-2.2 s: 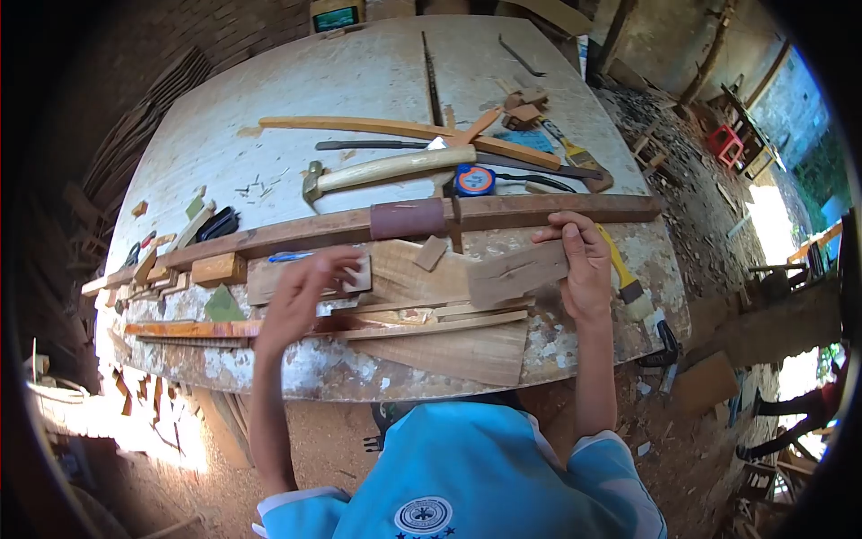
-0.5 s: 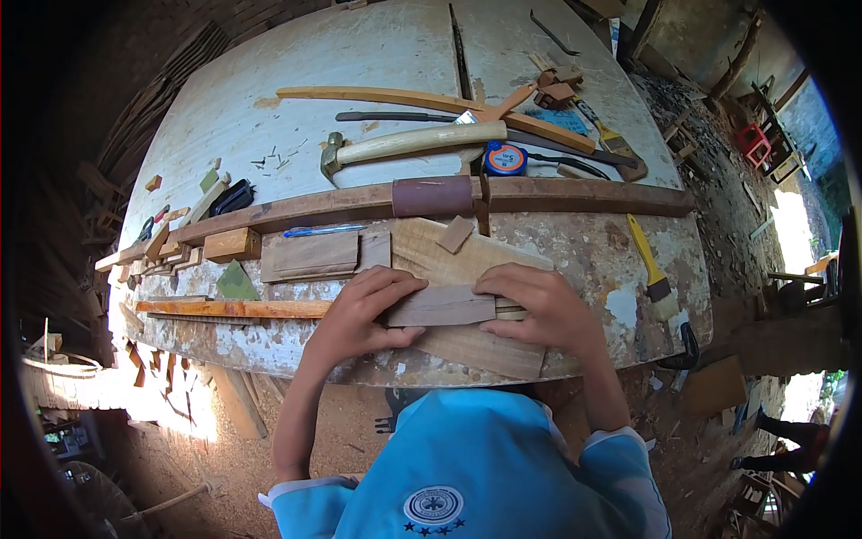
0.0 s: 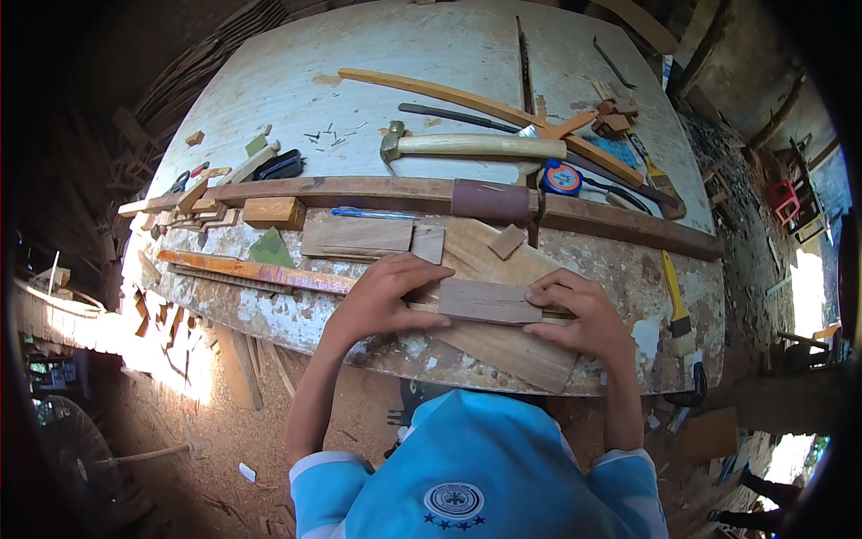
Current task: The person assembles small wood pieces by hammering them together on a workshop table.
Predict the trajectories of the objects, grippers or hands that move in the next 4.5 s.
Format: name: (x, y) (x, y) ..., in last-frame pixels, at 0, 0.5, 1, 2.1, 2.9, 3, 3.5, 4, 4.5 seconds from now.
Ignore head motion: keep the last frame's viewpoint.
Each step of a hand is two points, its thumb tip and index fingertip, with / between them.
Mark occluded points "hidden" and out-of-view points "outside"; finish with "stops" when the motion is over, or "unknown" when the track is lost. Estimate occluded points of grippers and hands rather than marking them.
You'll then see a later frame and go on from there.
small dark wooden plank: (489, 302) (488, 302) (502, 304) (552, 311) (553, 301) (551, 263) (511, 324) (607, 299) (449, 299)
long wooden stick assembly with side plates: (345, 284) (345, 284) (345, 284) (415, 297) (398, 293) (389, 292) stops
left hand: (444, 324)/(446, 273) (440, 323)/(436, 275) (497, 341)/(513, 263) (555, 337)/(561, 288) (560, 322)/(562, 275) (562, 283)/(559, 230) (515, 267)/(511, 265) (431, 296)/(432, 256) (420, 324)/(426, 269)
right hand: (533, 332)/(533, 301) (530, 334)/(540, 304) (533, 337)/(545, 310) (590, 310)/(576, 296) (590, 309)/(574, 294) (593, 305)/(577, 291) (569, 369)/(582, 326) (619, 294)/(621, 263) (474, 330)/(455, 265)

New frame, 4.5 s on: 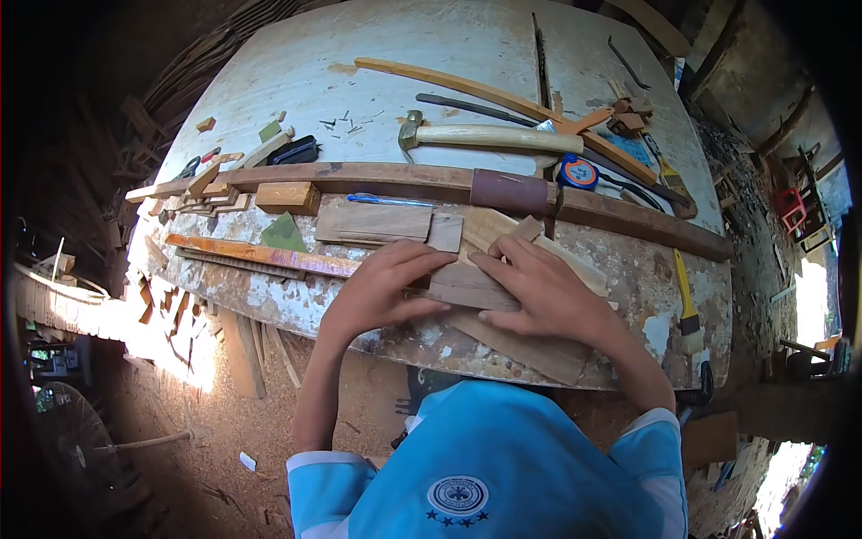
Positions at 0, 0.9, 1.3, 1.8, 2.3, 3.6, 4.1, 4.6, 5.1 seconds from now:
small dark wooden plank: (469, 286) (494, 291) (499, 291) (492, 293) (488, 292) (500, 297) (441, 257) (441, 258) (396, 247)
long wooden stick assembly with side plates: (345, 268) (388, 273) (391, 272) (391, 273) (382, 275) (389, 278) (461, 285) (461, 286) (419, 268)
left hand: (439, 311)/(447, 255) (489, 314)/(493, 279) (492, 314)/(494, 281) (492, 313)/(493, 278) (483, 319)/(493, 279) (524, 276)/(506, 260) (466, 298)/(468, 216) (441, 300)/(455, 234) (402, 280)/(413, 223)
right hand: (493, 318)/(476, 252) (522, 320)/(526, 266) (525, 319)/(527, 261) (526, 325)/(518, 295) (525, 320)/(514, 300) (532, 328)/(547, 271) (559, 321)/(537, 291) (562, 336)/(538, 289) (558, 326)/(546, 279)

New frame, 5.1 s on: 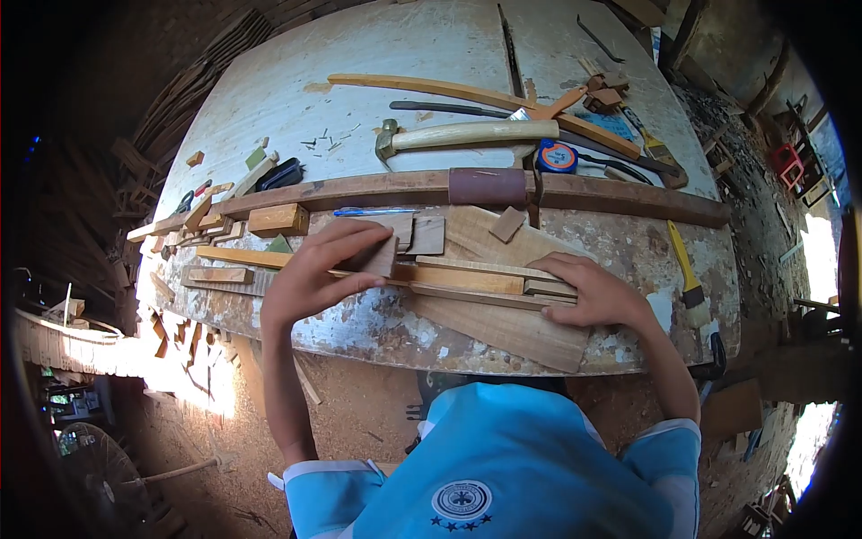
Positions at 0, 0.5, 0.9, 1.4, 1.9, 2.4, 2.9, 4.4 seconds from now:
small dark wooden plank: (373, 256) (387, 269) (391, 271) (421, 269) (399, 260) (398, 262) (397, 264) (389, 286)
long wooden stick assembly with side plates: (403, 274) (418, 278) (417, 278) (443, 280) (419, 276) (417, 279) (416, 280) (407, 305)
left hand: (382, 288)/(387, 231) (396, 298)/(405, 251) (402, 300)/(412, 251) (436, 306)/(447, 248) (422, 288)/(423, 240) (421, 290)/(423, 242) (422, 293)/(422, 244) (416, 310)/(410, 262)
right hand: (550, 315)/(532, 269) (543, 317)/(527, 267) (547, 321)/(531, 265) (597, 297)/(590, 257) (594, 312)/(584, 299) (591, 310)/(581, 297) (575, 304)/(574, 290) (557, 330)/(560, 284)

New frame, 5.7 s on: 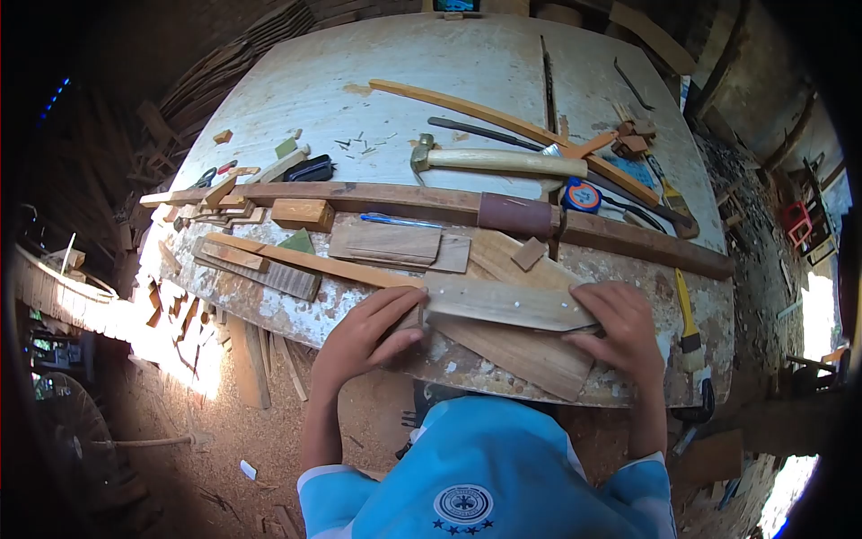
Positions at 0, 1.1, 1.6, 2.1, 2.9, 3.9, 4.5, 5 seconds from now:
small dark wooden plank: (408, 321) (520, 321) (520, 321) (520, 321) (520, 321) (538, 324) stops
long wooden stick assembly with side plates: (404, 284) (407, 176) stops
claw hammer with wooden handle: (493, 160) (493, 160) (488, 109) (670, 335) (616, 349) (613, 352) (613, 348) (604, 352)
left hand: (421, 338)/(419, 293) (382, 127)/(384, 120) (394, 136)/(395, 133) (362, 162)/(363, 149) (536, 315)/(539, 306) (551, 310)/(558, 287) (551, 312)/(556, 278) (548, 311)/(552, 273)
right hand: (572, 341)/(575, 289) (515, 133)/(517, 129) (452, 122)/(452, 119) (647, 230)/(658, 189) (599, 344)/(600, 347) (600, 344)/(600, 326) (609, 353)/(614, 319) (598, 361)/(608, 319)

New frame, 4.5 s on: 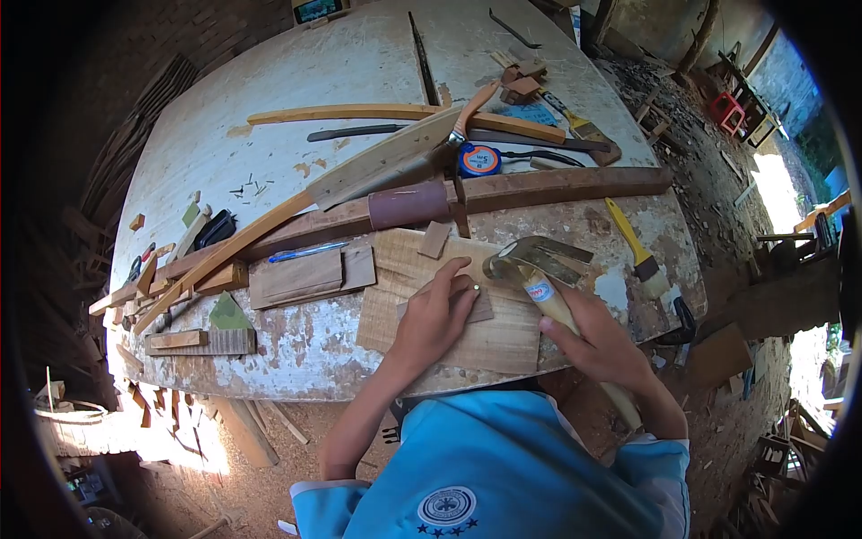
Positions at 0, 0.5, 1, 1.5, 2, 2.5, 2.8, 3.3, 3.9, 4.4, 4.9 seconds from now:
claw hammer with wooden handle: (554, 310) (545, 317) (547, 318) (543, 323) (540, 322) (553, 313) (548, 314) (554, 314) (531, 311) (549, 311) (528, 314)
left hand: (473, 295)/(464, 259) (470, 294)/(458, 256) (472, 295)/(459, 254) (471, 295)/(457, 252) (473, 296)/(461, 257) (473, 297)/(459, 255) (472, 297)/(460, 256) (472, 312)/(454, 255) (467, 323)/(452, 289) stops
right hand: (544, 322)/(541, 282) (536, 333)/(535, 284) (539, 333)/(538, 286) (534, 340)/(532, 286) (534, 337)/(531, 285) (541, 329)/(543, 284) (539, 333)/(541, 285) (546, 331)/(544, 270) (529, 323)/(527, 266) (529, 329)/(531, 278) (527, 324)/(524, 266)

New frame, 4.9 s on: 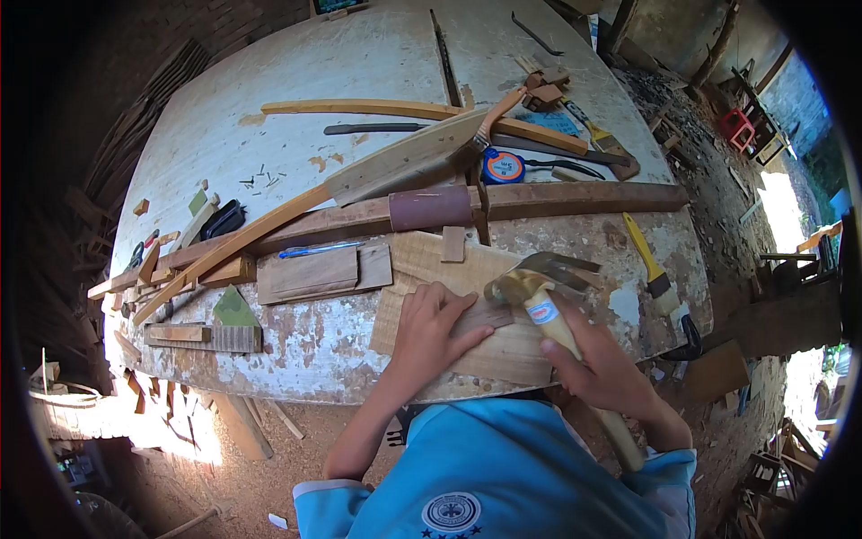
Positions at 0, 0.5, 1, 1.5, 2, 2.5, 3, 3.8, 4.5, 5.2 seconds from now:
small dark wooden plank: (477, 314) (476, 313) (478, 313) (476, 313) (477, 314) (476, 315) (476, 316) (478, 319) (440, 311) (483, 303)
claw hammer with wooden handle: (555, 329) (557, 322) (560, 325) (562, 320) (560, 317) (556, 317) (557, 317) (575, 318) (585, 330) (584, 336)
left hand: (486, 332)/(473, 298) (485, 333)/(471, 299) (488, 332)/(473, 296) (486, 332)/(472, 297) (486, 334)/(473, 299) (484, 334)/(471, 300) (486, 334)/(473, 299) (493, 340)/(480, 296) (401, 280)/(450, 270) (497, 316)/(483, 264)
right hand: (552, 339)/(551, 281) (546, 337)/(547, 293) (552, 341)/(550, 296) (548, 336)/(551, 282) (552, 333)/(549, 295) (544, 337)/(545, 288) (550, 333)/(549, 290) (561, 324)/(559, 291) (575, 333)/(571, 312) (571, 342)/(572, 308)

